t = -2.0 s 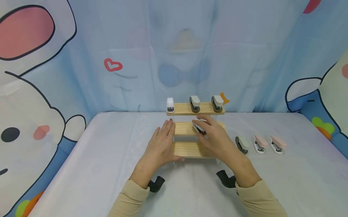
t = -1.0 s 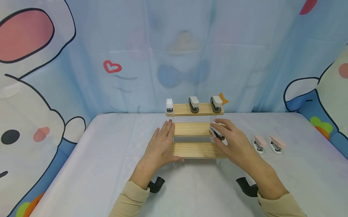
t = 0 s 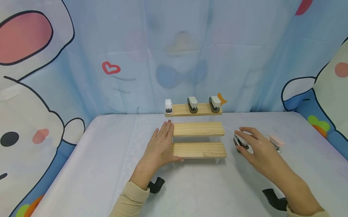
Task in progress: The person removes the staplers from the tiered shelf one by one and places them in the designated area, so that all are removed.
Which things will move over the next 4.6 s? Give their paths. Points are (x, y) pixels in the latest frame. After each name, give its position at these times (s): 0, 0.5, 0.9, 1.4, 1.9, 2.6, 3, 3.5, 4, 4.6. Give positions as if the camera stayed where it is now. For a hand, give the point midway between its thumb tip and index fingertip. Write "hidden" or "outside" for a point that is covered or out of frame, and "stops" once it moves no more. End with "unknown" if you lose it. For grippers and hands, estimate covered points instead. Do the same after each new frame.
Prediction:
white mini stapler: (242, 142) (249, 150) (250, 156) (248, 160) (246, 161) stops
right hand: (243, 139) (249, 146) (249, 154) (248, 159) (248, 161) (249, 158) (250, 145) (241, 129) (233, 117) (222, 104)

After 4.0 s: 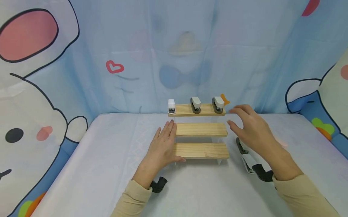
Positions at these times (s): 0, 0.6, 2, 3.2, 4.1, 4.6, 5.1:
gray-green mini stapler: (218, 104) (218, 104) (216, 106) (233, 111) (249, 122) (260, 131) (267, 139)
right hand: (237, 118) (226, 104) (220, 104) (234, 109) (250, 121) (261, 129) (267, 136)

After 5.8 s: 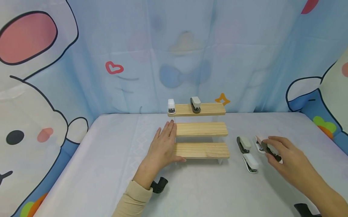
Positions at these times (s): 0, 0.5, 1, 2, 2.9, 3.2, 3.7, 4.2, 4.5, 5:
gray-green mini stapler: (271, 151) (271, 158) (270, 161) stops
right hand: (271, 148) (269, 155) (267, 160) (269, 162) (269, 161) (271, 158) (267, 145) (255, 132) (246, 125) (231, 117)

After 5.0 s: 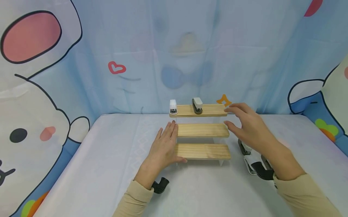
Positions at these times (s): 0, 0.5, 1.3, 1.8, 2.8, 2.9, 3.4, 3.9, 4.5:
gray-green mini stapler: (197, 105) (197, 105) (197, 105) (196, 106) (200, 106) (202, 106) (209, 107) (216, 109) (226, 115)
right hand: (233, 118) (221, 112) (207, 104) (200, 106) (204, 106) (205, 106) (212, 106) (219, 109) (228, 115)

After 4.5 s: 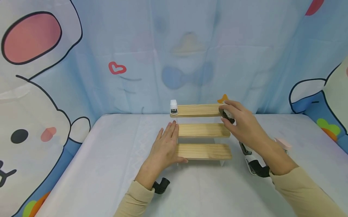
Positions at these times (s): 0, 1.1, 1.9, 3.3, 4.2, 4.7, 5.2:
gray-green mini stapler: (227, 115) (255, 134) (275, 146) (296, 160) (295, 165) stops
right hand: (229, 115) (255, 133) (274, 144) (294, 157) (293, 164) stops

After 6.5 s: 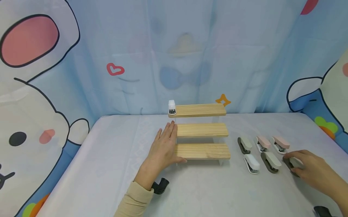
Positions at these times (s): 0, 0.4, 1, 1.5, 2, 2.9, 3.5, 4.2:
right hand: (295, 163) (294, 161) (291, 159) (289, 147) (263, 133) (223, 117) (203, 110) (183, 106)

